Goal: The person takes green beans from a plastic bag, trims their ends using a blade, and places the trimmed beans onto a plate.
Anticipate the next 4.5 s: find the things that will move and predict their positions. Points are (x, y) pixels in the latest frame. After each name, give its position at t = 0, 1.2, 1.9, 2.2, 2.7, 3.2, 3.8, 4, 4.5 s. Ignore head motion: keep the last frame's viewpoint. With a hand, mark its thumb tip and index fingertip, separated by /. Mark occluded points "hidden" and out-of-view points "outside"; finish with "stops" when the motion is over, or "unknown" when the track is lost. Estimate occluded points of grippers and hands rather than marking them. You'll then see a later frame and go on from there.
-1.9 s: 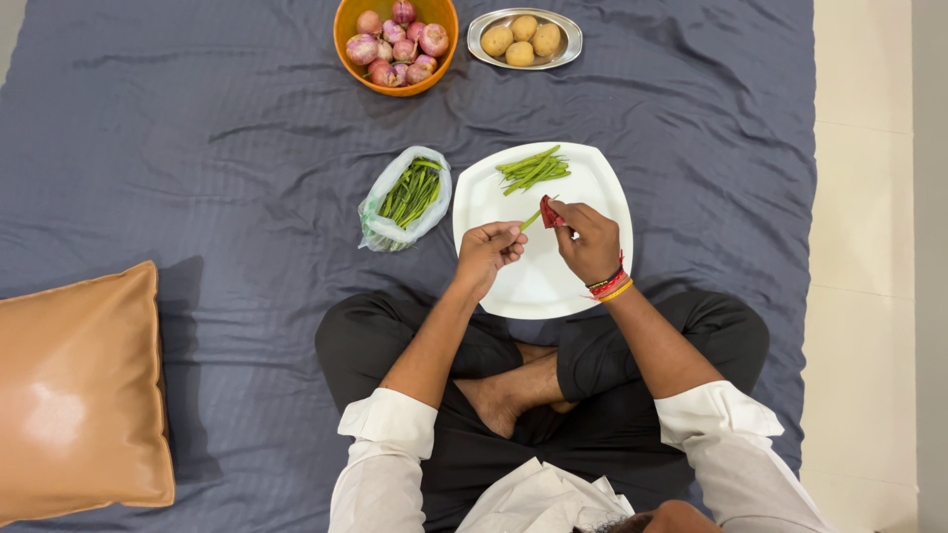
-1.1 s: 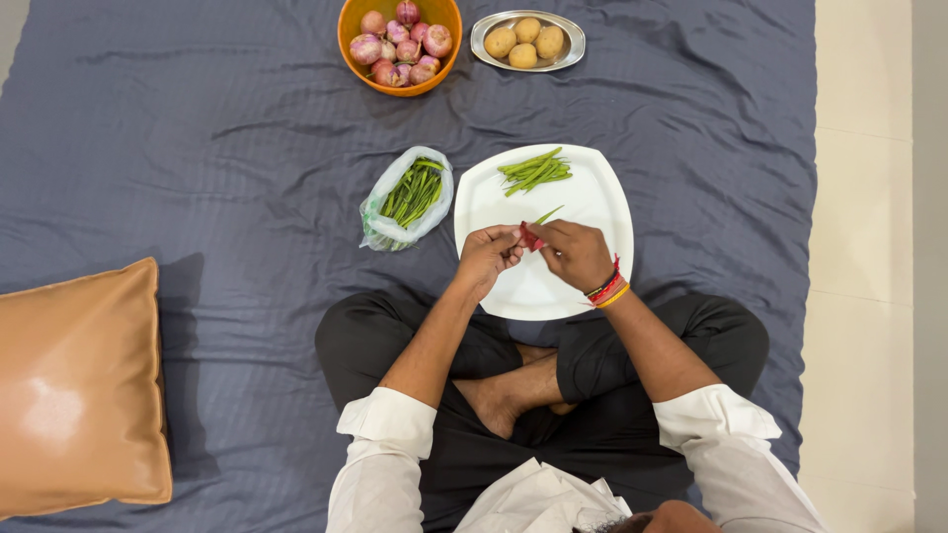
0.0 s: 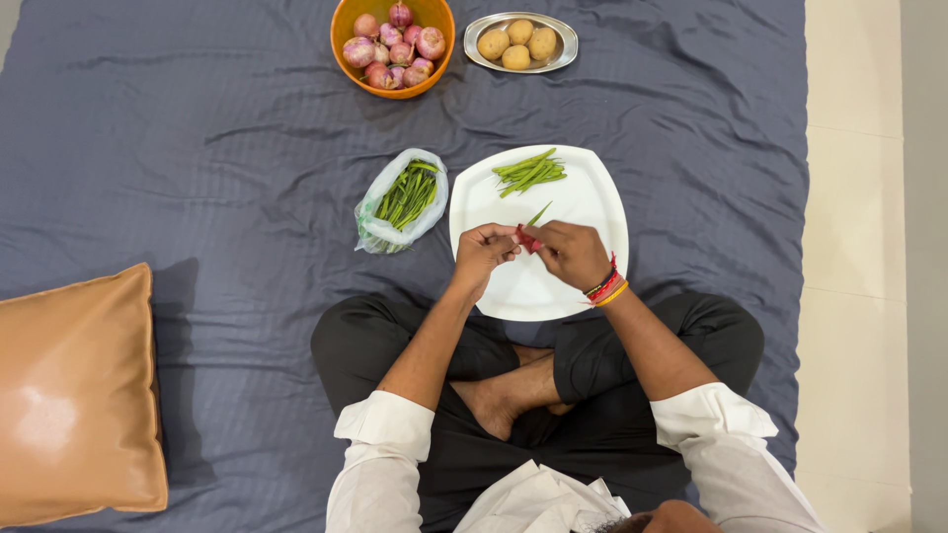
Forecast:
small dark red cloth: (526, 238) (527, 237) (549, 222) (572, 209) (531, 232) (531, 230) (565, 210) stops
right hand: (537, 242)/(524, 227) (537, 240)/(523, 223) (559, 224)/(547, 207) (580, 210)/(572, 190) (539, 234)/(529, 215) (541, 233)/(531, 219) (571, 208)/(561, 195) stops

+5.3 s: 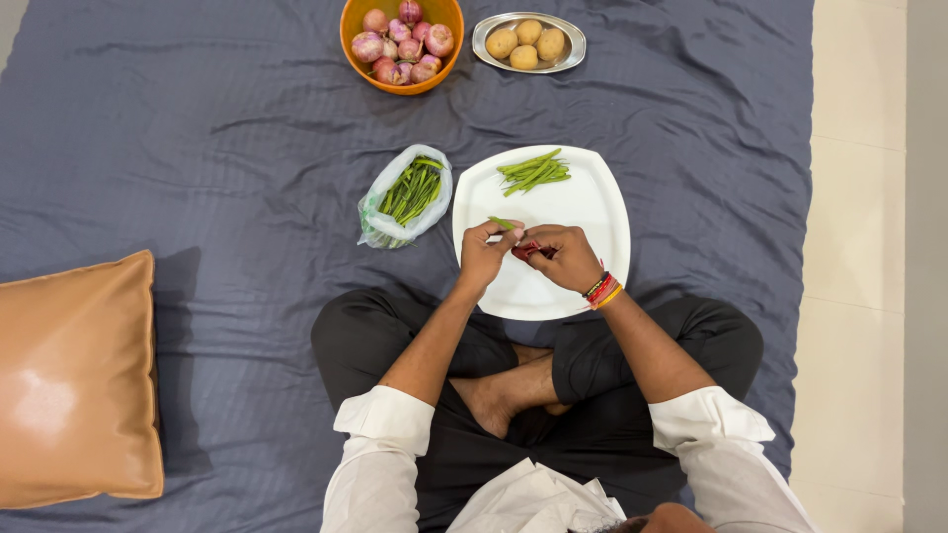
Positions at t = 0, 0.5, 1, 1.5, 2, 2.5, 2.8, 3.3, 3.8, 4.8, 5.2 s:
small dark red cloth: (529, 250) (562, 207) (551, 214) (549, 222) (571, 211) (562, 215) (537, 229) (530, 237) (553, 221) (567, 210) (545, 227)
green bean: (504, 224) (520, 209) (532, 224) (536, 230) (548, 228) (527, 210) (540, 219) (539, 218) (527, 221) (530, 221) (528, 229)
right hand: (530, 255)/(521, 247) (573, 211)/(564, 194) (557, 217)/(550, 202) (557, 223)/(545, 206) (576, 212)/(567, 201) (568, 216)/(558, 198) (544, 231)/(533, 214) (538, 239)/(526, 221) (559, 224)/(549, 207) (566, 213)/(563, 197) (550, 228)/(539, 215)

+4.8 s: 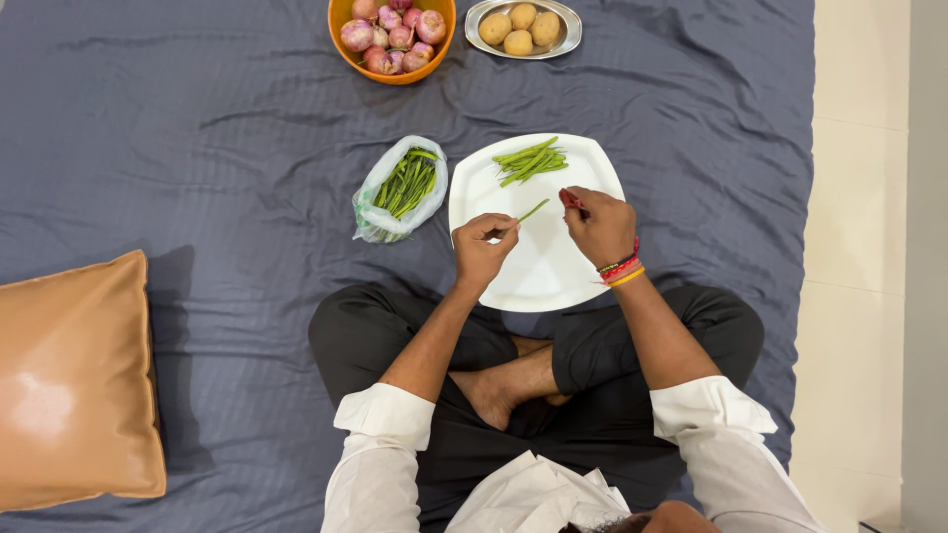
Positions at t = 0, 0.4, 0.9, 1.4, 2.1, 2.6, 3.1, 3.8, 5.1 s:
small dark red cloth: (570, 200) (548, 218) (540, 227) (531, 234) (527, 221) (527, 226) (524, 230) (582, 195) (598, 208)
green bean: (532, 212) (530, 219) (543, 233) hidden hidden hidden hidden (483, 179) (533, 165)
left hand: (517, 227)/(516, 220) (516, 228)/(514, 222) (523, 230)/(526, 228) (519, 225)/(520, 224) (514, 223)/(519, 214) (518, 222)/(516, 222) (512, 223)/(514, 221) (467, 200)/(466, 201) (520, 174)/(514, 163)
right hand: (569, 203)/(566, 187) (553, 219)/(541, 205) (548, 219)/(531, 213) (529, 224)/(530, 228) (535, 224)/(523, 215) (530, 225)/(528, 216) (523, 233)/(523, 222) (590, 190)/(588, 181) (602, 197)/(596, 196)

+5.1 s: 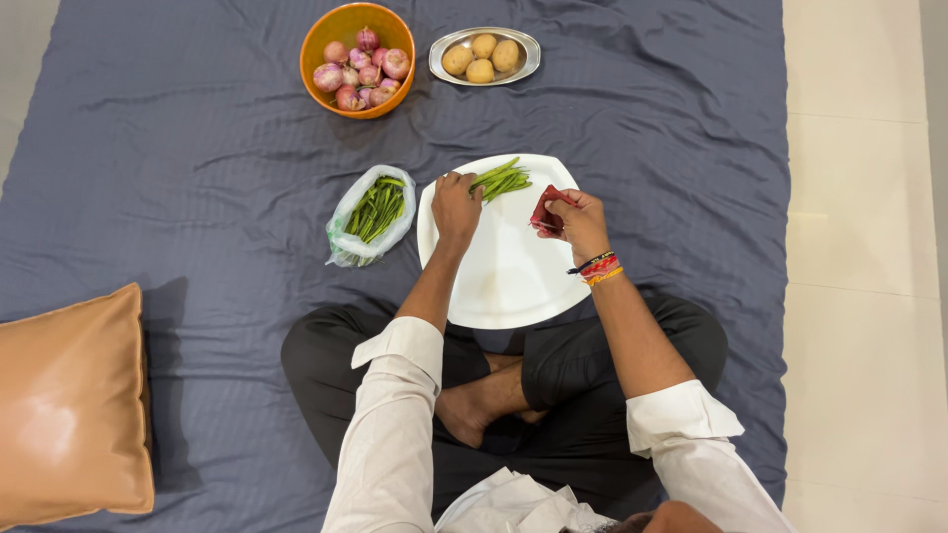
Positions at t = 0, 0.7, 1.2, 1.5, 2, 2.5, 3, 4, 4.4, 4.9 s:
small dark red cloth: (547, 212) (509, 231) (503, 234) (525, 213) (529, 218) (530, 217) (526, 220) (526, 216) (526, 206) (485, 222)
green bean: hidden hidden hidden hidden hidden hidden (413, 177) (465, 238) (480, 218) (502, 207)
left hand: (480, 188)/(474, 178) (498, 228)/(494, 225) (493, 232)/(492, 231) (388, 219)/(387, 214) (347, 210)/(346, 190) (344, 205)/(345, 199) (406, 201)/(400, 192) (441, 240)/(447, 238) (461, 235)/(459, 235) (486, 228)/(489, 227)
right hand: (549, 201)/(544, 201) (512, 219)/(501, 218) (506, 222)/(493, 220) (532, 203)/(523, 196) (534, 204)/(525, 201) (534, 204)/(526, 200) (529, 205)/(521, 202) (525, 209)/(519, 205) (527, 203)/(523, 194) (489, 225)/(481, 212)

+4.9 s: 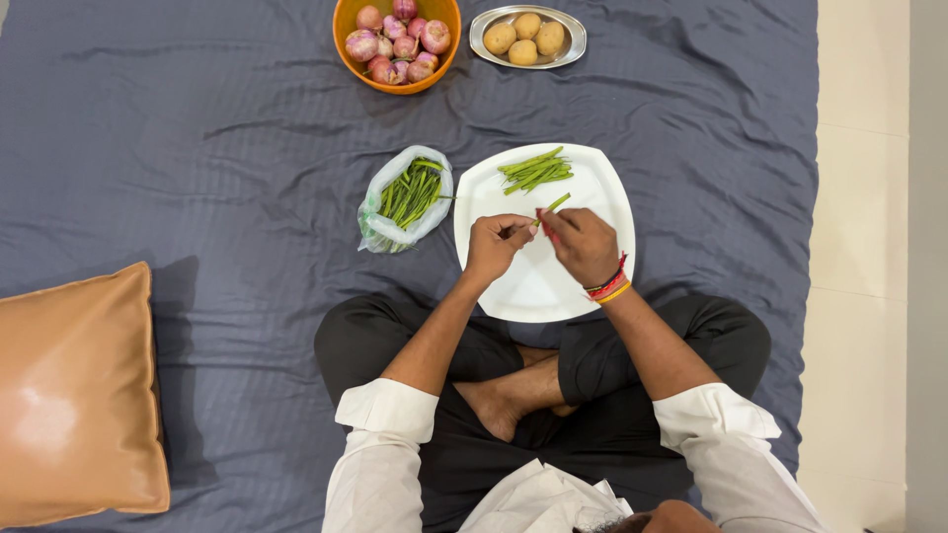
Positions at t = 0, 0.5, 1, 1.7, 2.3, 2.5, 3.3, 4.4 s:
small dark red cloth: (545, 224) (542, 227) (557, 224) (563, 220) (585, 194) (564, 221) (551, 224) (544, 228)
right hand: (548, 226)/(544, 212) (549, 231)/(540, 215) (565, 228)/(553, 209) (571, 223)/(563, 204) (590, 202)/(586, 178) (571, 223)/(560, 201) (560, 229)/(548, 208) (554, 233)/(541, 214)

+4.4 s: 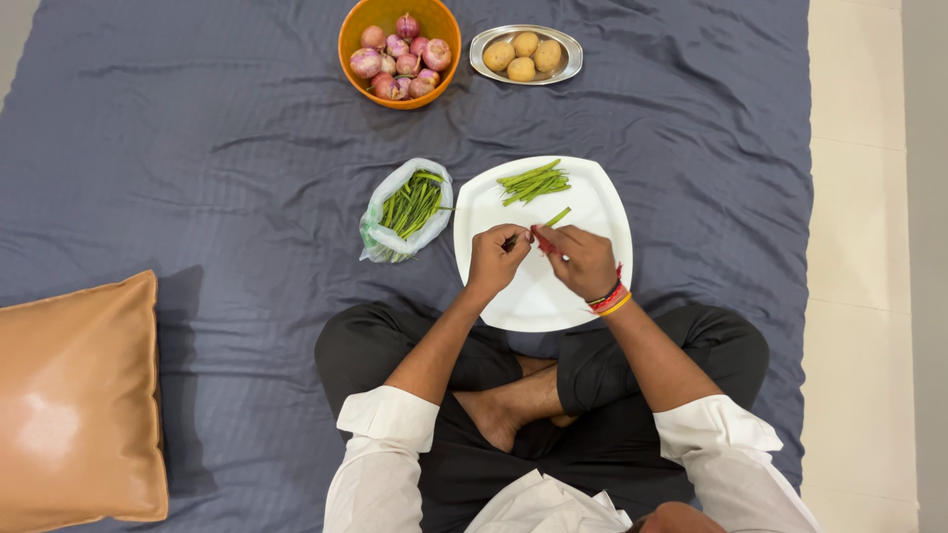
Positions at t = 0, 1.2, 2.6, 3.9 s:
small dark red cloth: (541, 240) hidden (581, 212) (556, 239)
right hand: (551, 245)/(537, 227) (557, 233)/(550, 217) (586, 219)/(583, 203) (558, 245)/(554, 230)

